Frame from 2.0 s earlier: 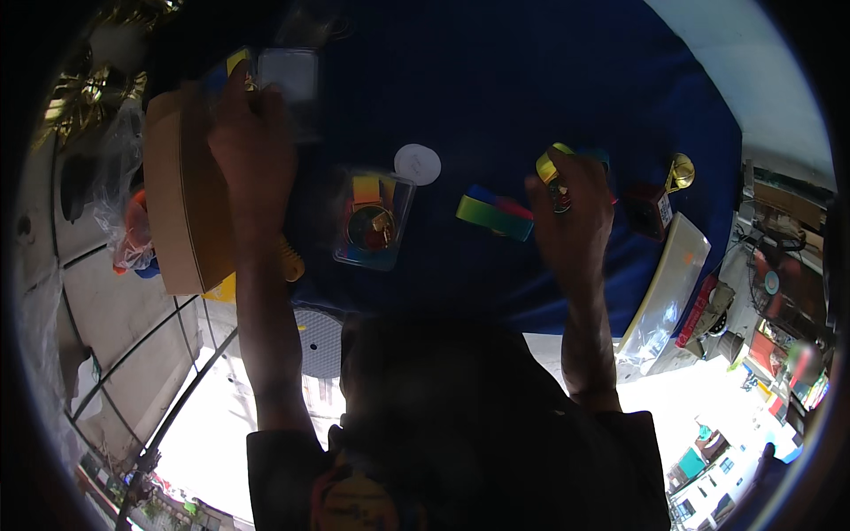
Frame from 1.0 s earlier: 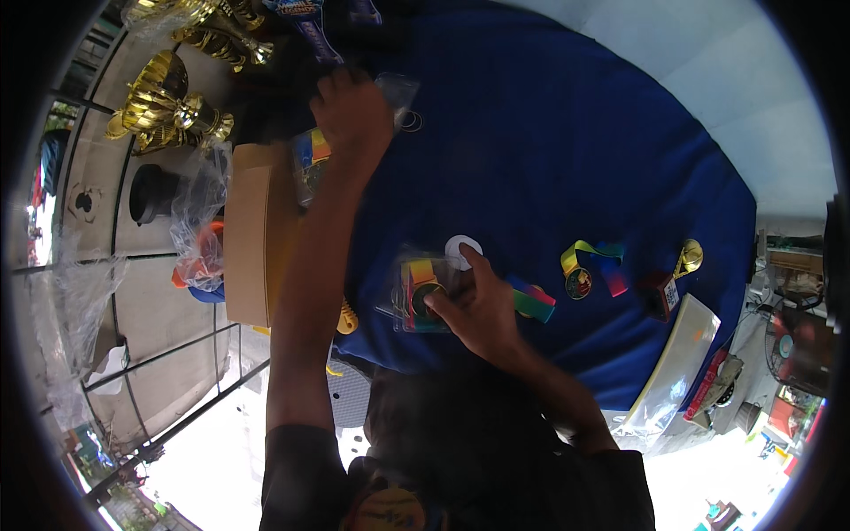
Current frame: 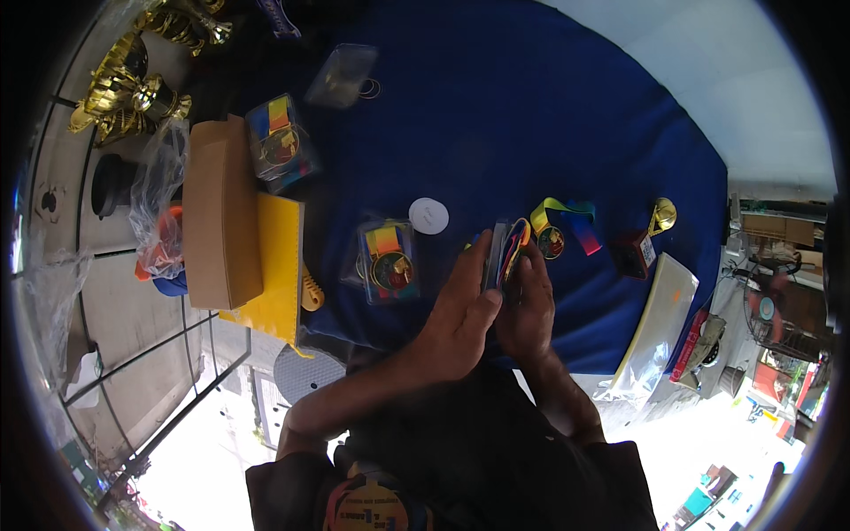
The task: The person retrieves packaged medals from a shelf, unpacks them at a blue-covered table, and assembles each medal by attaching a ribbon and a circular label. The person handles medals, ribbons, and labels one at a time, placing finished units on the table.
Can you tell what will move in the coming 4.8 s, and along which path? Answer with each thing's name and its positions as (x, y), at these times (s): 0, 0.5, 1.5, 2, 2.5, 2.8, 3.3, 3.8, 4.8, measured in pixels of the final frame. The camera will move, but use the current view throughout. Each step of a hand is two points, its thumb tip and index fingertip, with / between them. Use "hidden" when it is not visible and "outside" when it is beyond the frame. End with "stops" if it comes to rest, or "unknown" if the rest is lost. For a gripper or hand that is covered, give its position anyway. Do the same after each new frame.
medal with rainbow ribbon: (514, 248) (487, 258) (506, 246) stops
clear plastic medal case: (498, 256) (481, 262) hidden hidden hidden hidden hidden hidden hidden
standing fan with orange blades: (766, 309) (766, 309) (766, 309) (766, 309) (766, 309) (766, 309) (766, 309) (767, 307) (758, 338)
left hand: (503, 302)/(482, 234) (497, 299)/(463, 224) unknown
right hand: (526, 261)/(504, 240) (524, 261)/(476, 241) (452, 312)/(463, 287) (561, 419)/(571, 408) (644, 395)/(646, 388) (674, 373)/(676, 368) (712, 284)/(719, 283) (700, 260)/(704, 253) (698, 273)/(697, 272)

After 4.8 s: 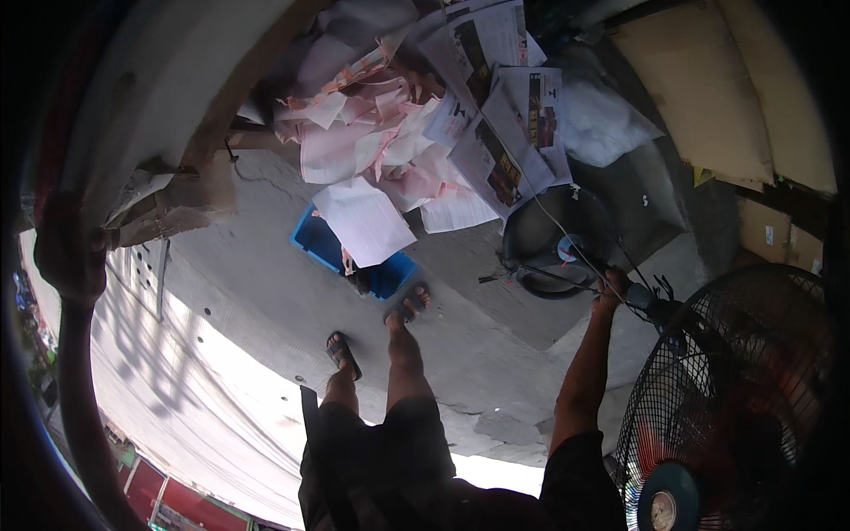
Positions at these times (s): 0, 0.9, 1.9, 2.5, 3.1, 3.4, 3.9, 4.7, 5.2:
standing fan with orange blades: (673, 502) (629, 526) outside stops
left hand: (91, 230)/(68, 192) (120, 215)/(86, 177) (144, 224)/(111, 192) unknown
right hand: (609, 270)/(609, 269) (577, 274)/(578, 275) (452, 310)/(469, 310) (121, 268)/(124, 262) unknown

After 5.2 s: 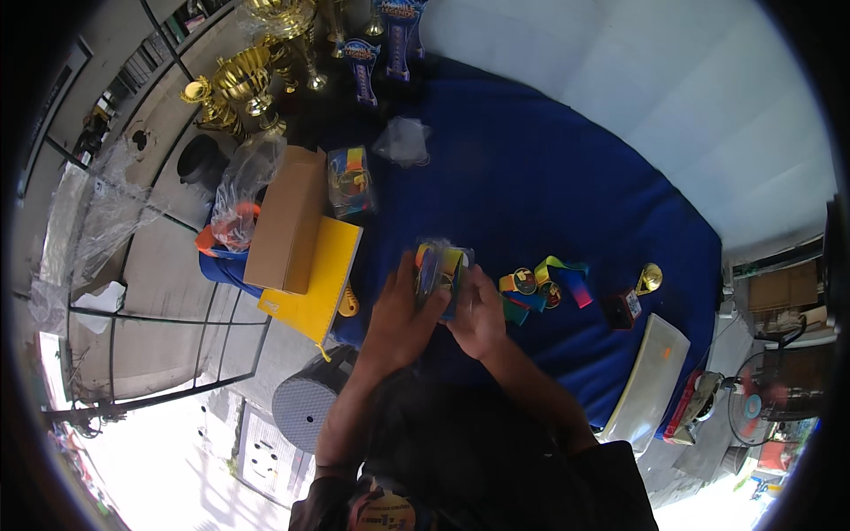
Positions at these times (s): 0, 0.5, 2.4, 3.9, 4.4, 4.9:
small stack of cased medals: (441, 275) (431, 261) (469, 278) (498, 276) (455, 268) hidden
clear plastic medal case: hidden (523, 302) (513, 304) (400, 129) stops
medal with rainbow ribbon: (454, 263) (517, 267) (505, 268) hidden hidden hidden
medal with rainbow ribbon: hidden hidden hidden (508, 280) (526, 272) (526, 272)
flat clear plastic case: hidden hidden hidden hidden (518, 295) (460, 299)
left hand: (443, 291)/(408, 253) (440, 282)/(446, 264) (482, 301)/(465, 270) (491, 297)/(462, 261) (454, 292)/(464, 268) (455, 306)/(463, 300)
right hand: (480, 267)/(440, 262) (525, 279)/(526, 256) (519, 277)/(517, 260) (557, 270)/(517, 249) (524, 274)/(522, 252) (460, 266)/(450, 243)

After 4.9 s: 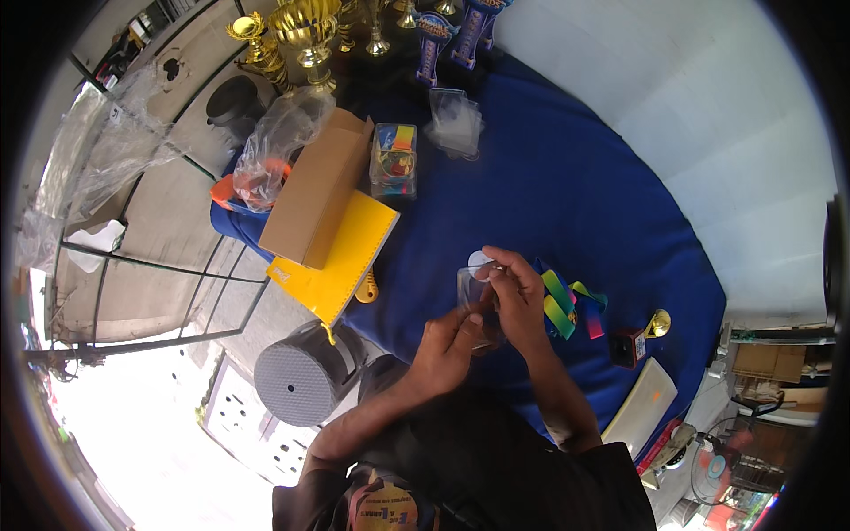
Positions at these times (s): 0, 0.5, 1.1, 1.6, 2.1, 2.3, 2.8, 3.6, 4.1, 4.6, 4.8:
flat clear plastic case: (479, 305) (479, 127) (513, 157) stops
tall stack of cased medals: (393, 161) (393, 161) (391, 159) (403, 174) (388, 240) (375, 291) (407, 297) (534, 294) (532, 293) (538, 292) (535, 286)
rubber band: hidden hidden hidden (399, 187) (397, 208) (443, 104) hidden hidden hidden hidden hidden
left hand: (480, 315)/(485, 308) (452, 309)/(444, 293) (407, 259)/(388, 231) (379, 234)/(366, 212) (371, 261)/(385, 242) (367, 310)/(375, 269) (399, 328)/(413, 278) (522, 339)/(487, 251) (530, 340)/(491, 252) (525, 335)/(497, 251) (526, 329)/(500, 251)
right hand: (490, 274)/(485, 248) (499, 124)/(506, 121) (373, 172)/(398, 165) (399, 185)/(417, 161) (419, 187)/(420, 185) (432, 109)/(429, 106) (448, 164)/(444, 158) (550, 309)/(525, 280) (552, 313)/(517, 282) (556, 312)/(524, 283) (562, 313)/(536, 283)

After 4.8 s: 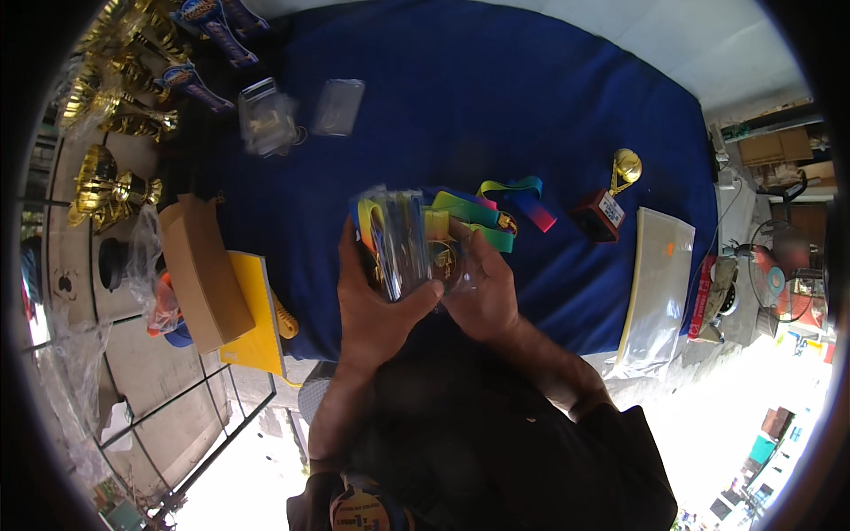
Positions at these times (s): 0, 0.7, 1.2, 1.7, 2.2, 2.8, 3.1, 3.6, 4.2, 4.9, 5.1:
tall stack of cased medals: (396, 243) (370, 251) (353, 270) (338, 275) (302, 323) (352, 271) (344, 269) (373, 288) (310, 327) (389, 252) (360, 262)
medal with rainbow ribbon: (445, 252) (463, 213) (463, 213) (463, 213) (463, 213) (463, 213) hidden hidden hidden hidden hidden
clear plastic medal case: (454, 263) (438, 276) (404, 273) (377, 259) (273, 182) (239, 185) stops
medal with rainbow ribbon: hidden hidden hidden hidden hidden (372, 257) (421, 231) (421, 256) stops
clear plastic medal case: hidden hidden hidden hidden hidden (423, 239) (475, 197) (412, 269) (236, 182) stops
medal with rainbow ribbon: hidden hidden hidden hidden hidden hidden hidden hidden hidden (461, 226) (463, 256)
clear plastic medal case: hidden hidden hidden hidden hidden hidden hidden hidden hidden (485, 219) (488, 194)
left hand: (435, 282)/(366, 214) (416, 299)/(390, 238) (394, 312)/(375, 253) (366, 309)/(349, 261) (337, 341)/(316, 305) (394, 301)/(320, 253) (390, 302)/(340, 251) (415, 335)/(368, 274) (352, 335)/(312, 305) (438, 289)/(385, 231) (407, 294)/(371, 244)
right hand: (472, 237)/(434, 215) (444, 239)/(421, 230) (408, 256)/(384, 214) (373, 251)/(360, 206) (269, 171)/(263, 148) (442, 210)/(398, 211) (462, 226)/(465, 182) (376, 251)/(371, 231) (269, 215)/(271, 188) (497, 224)/(486, 188) (510, 203)/(496, 176)

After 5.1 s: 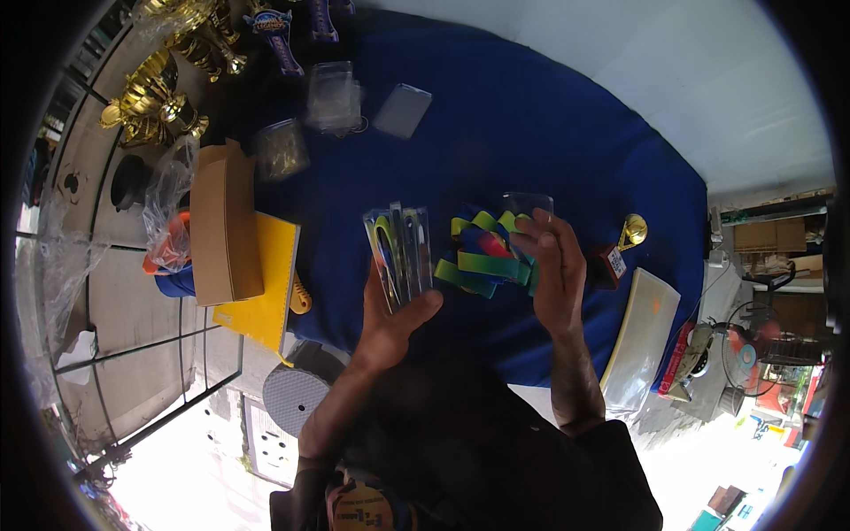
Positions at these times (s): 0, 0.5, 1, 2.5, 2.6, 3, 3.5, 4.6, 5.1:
tall stack of cased medals: (400, 255) (425, 278) (312, 307) (404, 276) (399, 277) (335, 296) (436, 266) (400, 268) (316, 302)
clear plastic medal case: (529, 223) (446, 277) (304, 164) (279, 152) (279, 152) (279, 152) (279, 152) (279, 152) hidden
clear plastic medal case: hidden hidden hidden (422, 265) (416, 265) (301, 137) (283, 118) stops
clear plastic medal case: hidden hidden hidden hidden hidden hidden hidden (414, 238) (273, 149)
left hand: (440, 293)/(412, 242) (450, 323)/(402, 246) (349, 326)/(329, 295) (437, 321)/(413, 260) (429, 324)/(413, 275) (368, 322)/(361, 285) (445, 293)/(393, 248) (405, 298)/(416, 275) (313, 340)/(337, 284)
right hand: (544, 235)/(535, 210) (420, 271)/(419, 243) (312, 141)/(320, 138) (400, 261)/(406, 236) (394, 251)/(400, 228) (307, 122)/(323, 113) (477, 241)/(416, 236) (406, 230)/(410, 220) (321, 127)/(333, 126)

